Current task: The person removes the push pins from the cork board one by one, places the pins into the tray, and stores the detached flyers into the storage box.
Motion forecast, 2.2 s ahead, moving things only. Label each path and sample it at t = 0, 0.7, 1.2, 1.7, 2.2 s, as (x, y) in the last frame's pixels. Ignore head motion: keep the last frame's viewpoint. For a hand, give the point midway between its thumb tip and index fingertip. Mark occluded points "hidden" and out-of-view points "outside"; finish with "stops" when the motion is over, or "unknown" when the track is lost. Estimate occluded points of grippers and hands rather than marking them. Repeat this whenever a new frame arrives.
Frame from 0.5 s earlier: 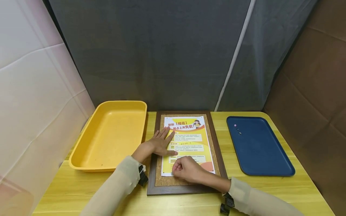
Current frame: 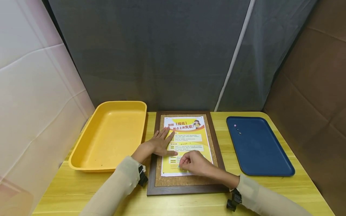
small pale push pin: (180, 167) (190, 157) (195, 150) (203, 143) hidden
right hand: (174, 166) (184, 155) (189, 149) (195, 142) unknown

